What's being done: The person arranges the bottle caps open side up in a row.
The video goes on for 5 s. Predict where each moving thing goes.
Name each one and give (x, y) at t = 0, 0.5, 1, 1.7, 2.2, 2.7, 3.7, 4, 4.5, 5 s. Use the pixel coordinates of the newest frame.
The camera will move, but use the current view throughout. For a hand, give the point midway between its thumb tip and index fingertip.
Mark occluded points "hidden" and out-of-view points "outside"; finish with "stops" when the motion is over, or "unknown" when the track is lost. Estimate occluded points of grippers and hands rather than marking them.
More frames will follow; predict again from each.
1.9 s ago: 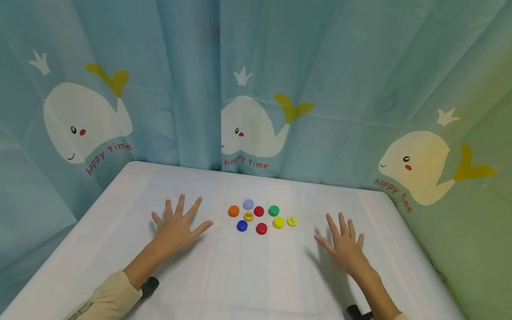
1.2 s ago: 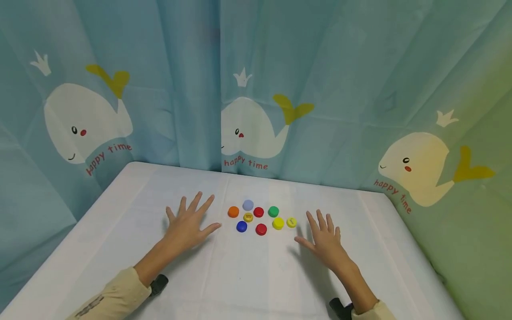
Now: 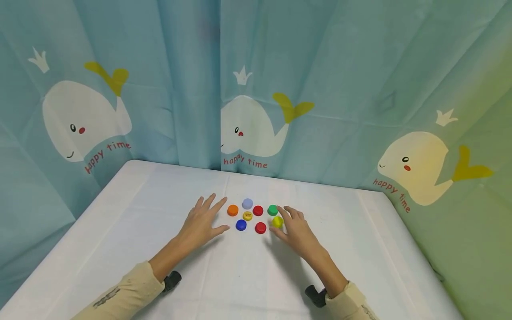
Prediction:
dark blue bottle cap: (241, 225) (241, 225) (241, 225) (241, 225) (241, 223) (241, 223) (236, 216) (235, 213) (237, 215) (233, 225)
left hand: (226, 214) (230, 215) (233, 222) (238, 224) (238, 225) (237, 228) (236, 220) (235, 216) (234, 219) (231, 232)
right hand: (274, 220) (259, 218) (250, 223) (243, 226) (239, 226) (239, 227) (236, 217) (237, 215) (237, 222) (235, 233)

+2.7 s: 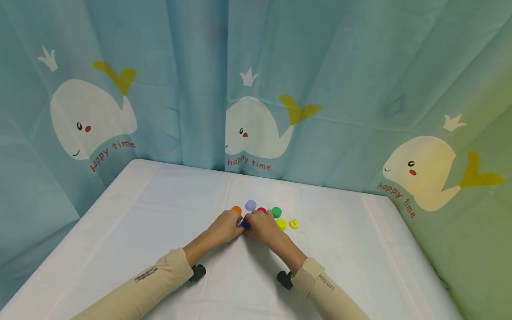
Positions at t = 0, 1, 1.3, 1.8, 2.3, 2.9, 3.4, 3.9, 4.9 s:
dark blue bottle cap: (244, 225) (240, 218) (239, 214) (240, 217) (237, 227) (233, 242) (232, 249) stops
left hand: (241, 230) (239, 222) (239, 217) (238, 221) (234, 234) (230, 248) (227, 256) (227, 256) (227, 229)
right hand: (243, 229) (239, 219) (241, 216) (241, 223) (239, 235) (236, 248) (234, 253) (235, 254) (249, 223)

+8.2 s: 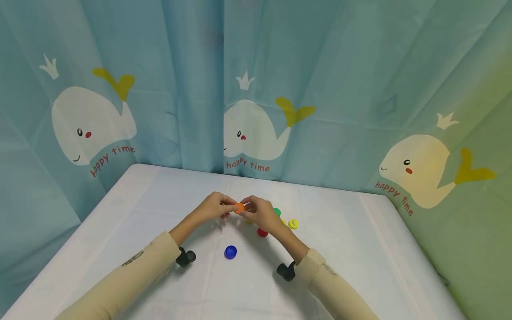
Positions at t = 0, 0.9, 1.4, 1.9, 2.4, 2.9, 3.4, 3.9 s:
orange bottle cap: (238, 208) (249, 210) (253, 224) (249, 239) (248, 247) (246, 251) stops
left hand: (237, 208) (248, 209) (250, 226) (247, 242) (245, 249) (243, 254) stops
right hand: (240, 210) (251, 212) (256, 228) (252, 245) (251, 252) (248, 257) (248, 258) (250, 253)

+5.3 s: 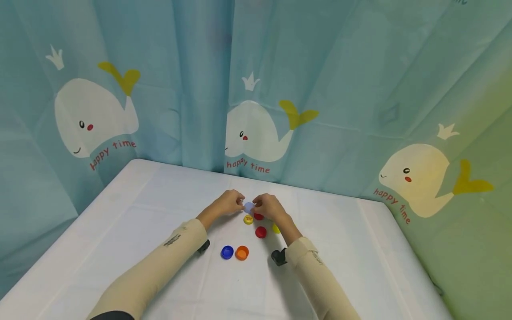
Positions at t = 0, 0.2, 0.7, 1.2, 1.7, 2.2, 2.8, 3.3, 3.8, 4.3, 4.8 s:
pale lavender bottle cap: (249, 207) (249, 206) (250, 206) (252, 194) (256, 195) (262, 201) (263, 217) (262, 235) (261, 247) (259, 251) (258, 253)
left hand: (244, 205) (245, 207) (247, 205) (250, 193) (253, 195) (259, 201) (259, 215) (259, 238) (257, 250) (256, 256) (256, 257)
right hand: (252, 208) (250, 210) (251, 208) (251, 199) (259, 198) (266, 205) (265, 223) (264, 242) (266, 253) (261, 258) (260, 258)

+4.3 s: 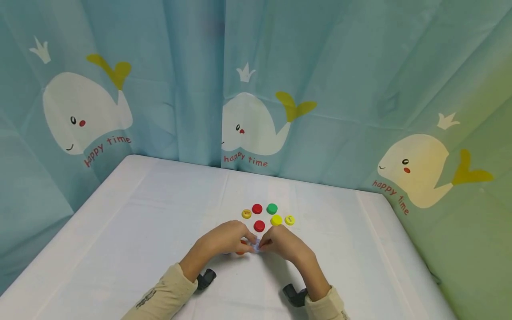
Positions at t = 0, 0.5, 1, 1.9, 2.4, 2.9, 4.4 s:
golden yellow bottle cap: (246, 213) (246, 213) (246, 213) (246, 213) (246, 213) (247, 213) (259, 204)
left hand: (254, 251) (253, 252) (254, 245) (240, 217) (239, 214) (242, 215) (259, 203)
right hand: (259, 252) (258, 253) (259, 250) (259, 225) (255, 215) (248, 216) (258, 208)

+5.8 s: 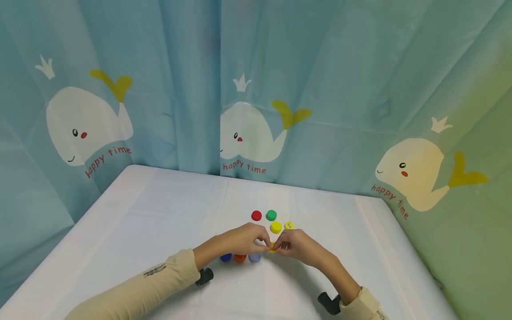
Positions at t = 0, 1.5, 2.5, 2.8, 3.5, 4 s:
red bottle cap: (256, 215) (256, 215) (256, 215) (257, 215) (257, 213) (259, 205)
left hand: (268, 251) (264, 246) (252, 215) (254, 217) (255, 216) (257, 205)
right hand: (275, 254) (276, 258) (261, 214) (259, 217) (258, 216) (261, 209)

